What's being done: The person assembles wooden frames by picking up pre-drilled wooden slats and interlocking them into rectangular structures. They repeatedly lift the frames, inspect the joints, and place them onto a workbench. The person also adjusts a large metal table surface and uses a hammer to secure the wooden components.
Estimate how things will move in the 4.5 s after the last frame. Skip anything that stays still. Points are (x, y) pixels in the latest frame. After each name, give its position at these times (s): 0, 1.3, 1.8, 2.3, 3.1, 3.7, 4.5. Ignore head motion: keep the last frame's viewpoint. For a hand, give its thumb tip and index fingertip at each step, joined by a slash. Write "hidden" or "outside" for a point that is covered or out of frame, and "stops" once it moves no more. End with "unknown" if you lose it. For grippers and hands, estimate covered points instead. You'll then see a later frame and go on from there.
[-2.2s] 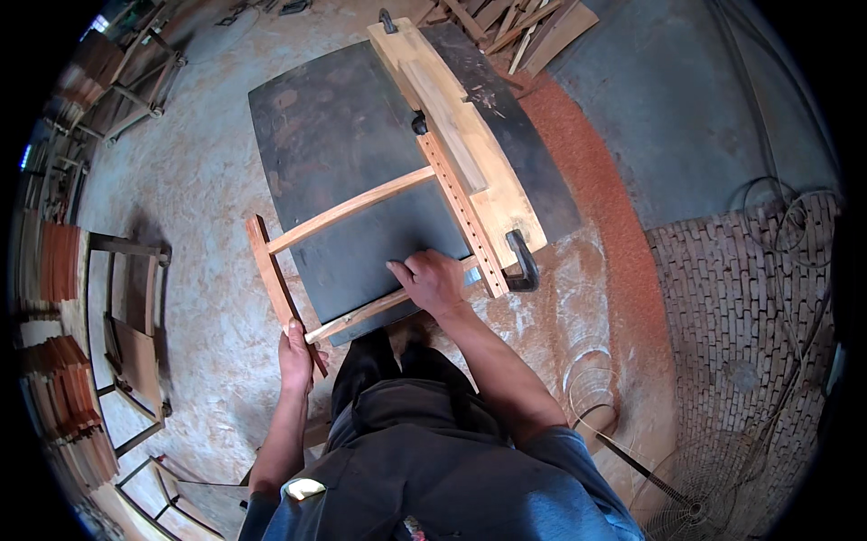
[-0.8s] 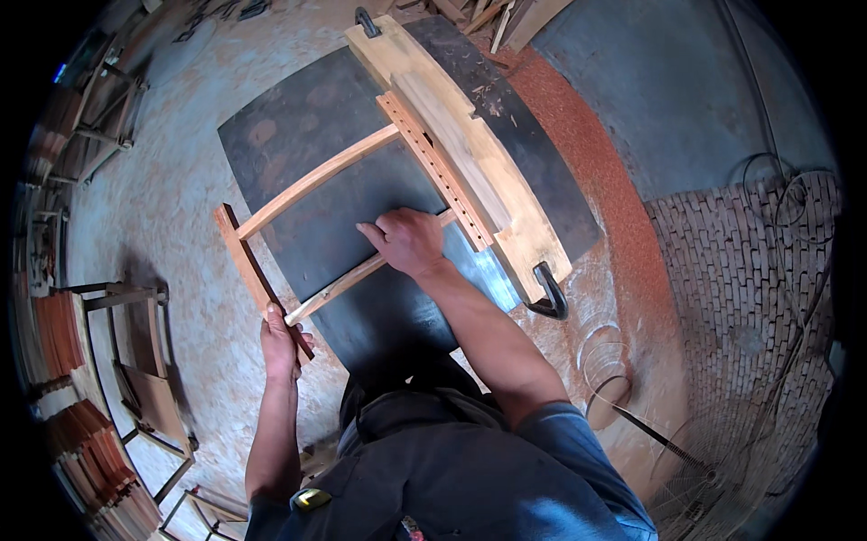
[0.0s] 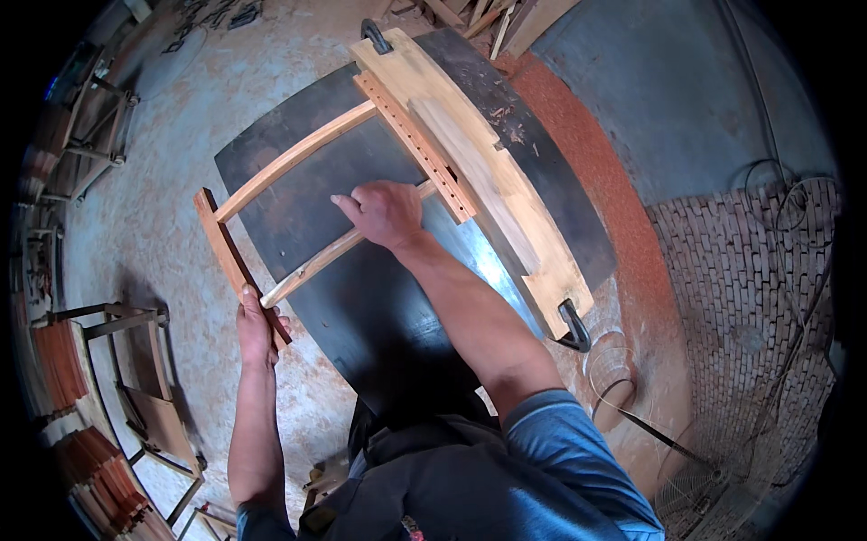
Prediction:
reddish wooden frame with orange-brown crossbars: (327, 200) (285, 253) (399, 356) (413, 355) (412, 343) (396, 312) (353, 247)
left hand: (244, 284)/(266, 299) (283, 366)/(305, 354) (330, 423)/(342, 429) (334, 415)/(350, 398) (323, 398)/(345, 400) (301, 377)/(322, 379) (259, 316)/(280, 323)
right hand: (338, 200)/(368, 211) (345, 297)/(360, 295) (434, 401)/(431, 405) (466, 362)/(475, 359) (453, 341)/(475, 347) (432, 317)/(458, 325) (384, 250)/(411, 257)

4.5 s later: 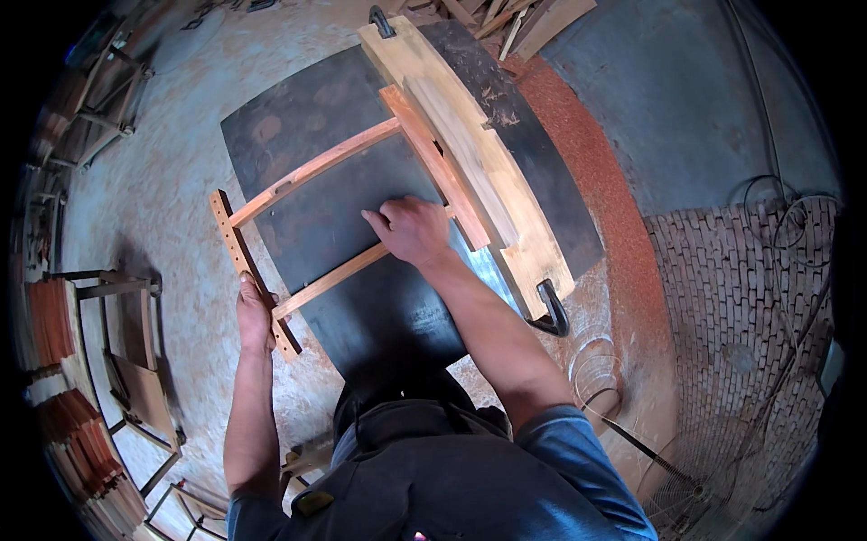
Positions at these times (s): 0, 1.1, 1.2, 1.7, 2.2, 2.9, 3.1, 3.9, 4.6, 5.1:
reddish wooden frame with orange-brown crossbars: (341, 214) (296, 130) (277, 133) (162, 338) (232, 509) outside outside outside outside outside
wooden frame with pale cream crossbars: outside outside outside outside outside outside outside outside outside (270, 532)
left hand: (244, 273)/(265, 284) (215, 184)/(235, 204) (216, 186)/(231, 203) (121, 361)/(134, 338) outside/(205, 502) outside outside outside outside outside
right hand: (370, 216)/(395, 226) (324, 128)/(350, 134) (318, 153)/(338, 144) (284, 286)/(271, 263) (290, 457)/(265, 440) (338, 538)/(318, 529) outside outside outside outside

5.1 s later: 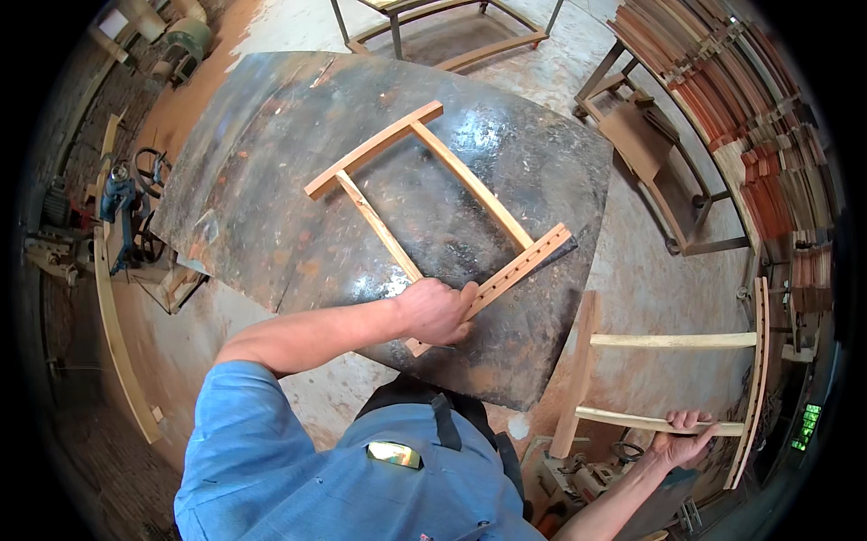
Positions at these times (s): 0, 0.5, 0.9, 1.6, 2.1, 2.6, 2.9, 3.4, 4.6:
reddish wooden frame with orange-brown crossbars: (427, 219) (433, 192) (438, 217) (482, 219) (482, 219) (482, 219) hidden hidden hidden
wooden frame with pale cream crossbars: (667, 383) (643, 361) (651, 390) (651, 445) (630, 477) (613, 509) (609, 518) (606, 516) (637, 508)
left hand: (463, 324)/(458, 293) (458, 262)/(461, 214) (460, 289)/(453, 261) (573, 362)/(569, 356) (608, 413)/(590, 414) (632, 455)/(616, 450) (629, 464)/(615, 456) (632, 461)/(616, 457) (664, 456)/(652, 453)
right hand: (715, 424)/(707, 413) (703, 404)/(687, 399) (689, 435)/(676, 430) (652, 507)/(649, 494) (617, 506)/(614, 498) (588, 526)/(577, 517) (594, 531)/(589, 532) (599, 524)/(587, 529) (633, 516)/(622, 523)

